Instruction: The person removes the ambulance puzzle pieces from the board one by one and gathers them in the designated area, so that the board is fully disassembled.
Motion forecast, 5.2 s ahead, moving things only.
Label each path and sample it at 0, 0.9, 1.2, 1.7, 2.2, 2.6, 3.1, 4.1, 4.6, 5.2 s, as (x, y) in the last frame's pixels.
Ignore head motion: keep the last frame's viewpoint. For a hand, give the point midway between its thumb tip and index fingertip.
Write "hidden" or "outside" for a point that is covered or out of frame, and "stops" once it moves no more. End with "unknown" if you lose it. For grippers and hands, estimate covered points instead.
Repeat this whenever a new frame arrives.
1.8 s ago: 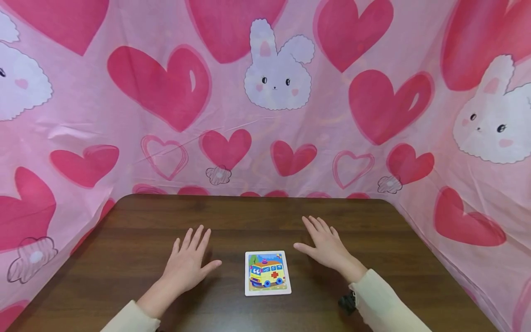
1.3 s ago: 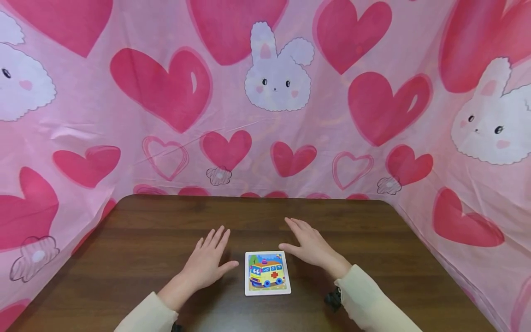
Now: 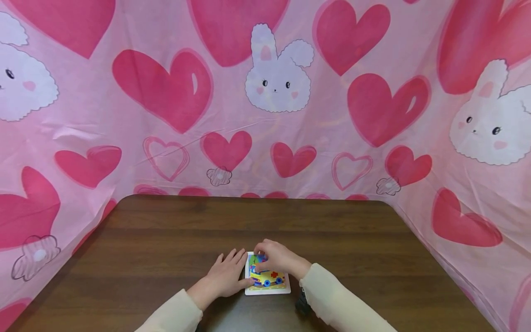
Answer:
green corner puzzle piece: (255, 260) (255, 260) (256, 259) (257, 257) (264, 248) (278, 242) (296, 242) (302, 249) stops
right hand: (253, 267) (253, 265) (254, 263) (258, 258) (267, 250) (281, 241) (298, 241) (303, 247) stops

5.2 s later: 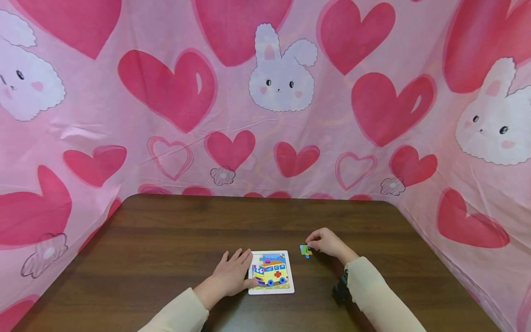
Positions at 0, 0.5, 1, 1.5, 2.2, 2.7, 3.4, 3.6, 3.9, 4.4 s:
blue and red edge puzzle piece: (269, 258) (269, 258) (269, 258) (269, 258) (267, 259) (268, 258) (269, 256) (269, 256) (271, 255) (278, 242)
right hand: (307, 247) (293, 238) (275, 249) (265, 262) (262, 267) (263, 267) (269, 259) (270, 260) (271, 257) (281, 245)

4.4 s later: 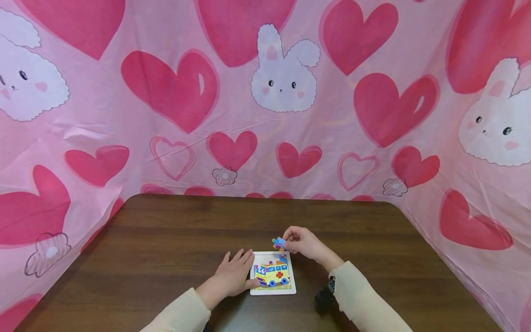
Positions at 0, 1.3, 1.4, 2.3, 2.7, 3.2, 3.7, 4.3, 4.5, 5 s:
blue and red edge puzzle piece: (280, 243) (323, 246) stops
right hand: (283, 245) (325, 246) (325, 247) (325, 249) (326, 248) (318, 237) (294, 246) (279, 266) stops

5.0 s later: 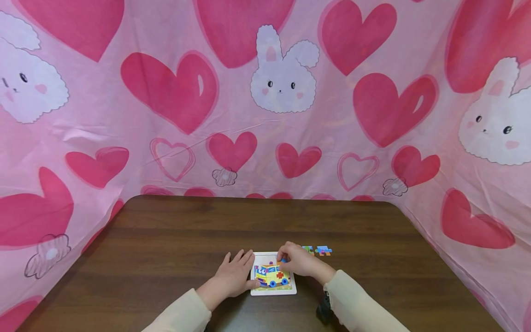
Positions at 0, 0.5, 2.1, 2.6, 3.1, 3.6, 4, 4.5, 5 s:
blue and orange corner puzzle piece: (283, 260) (283, 259) (302, 242) (322, 237) (339, 244) (341, 249) stops
right hand: (278, 269) (278, 267) (305, 242) (325, 235) (341, 243) (345, 249) (345, 249) (345, 249) (328, 238)

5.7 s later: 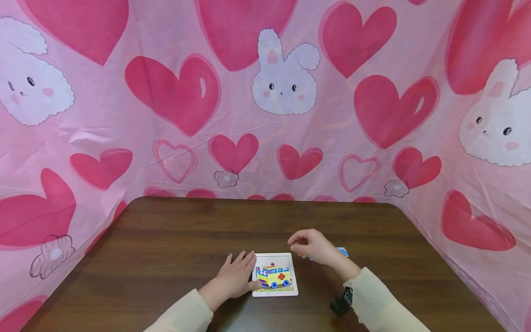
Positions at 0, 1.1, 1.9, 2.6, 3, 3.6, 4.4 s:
ambulance windshield puzzle piece: (262, 272) (262, 272) (262, 272) (263, 271) (263, 271) (267, 267) (296, 256)
right hand: (290, 250) (267, 274) (265, 275) (265, 272) (266, 273) (269, 269) (300, 258)

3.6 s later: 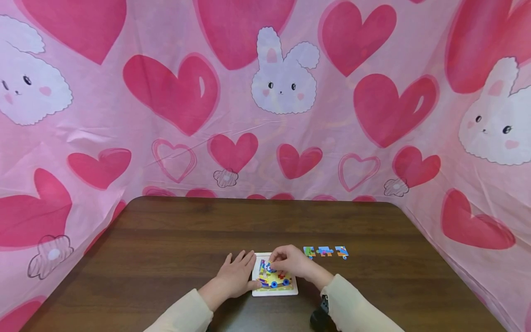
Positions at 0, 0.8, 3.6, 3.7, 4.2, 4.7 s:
ambulance windshield puzzle piece: (267, 267) (296, 256) (315, 270) (315, 270) (315, 270) hidden
right hand: (269, 268) (300, 257) (312, 256) (309, 254) (288, 259) (276, 269)

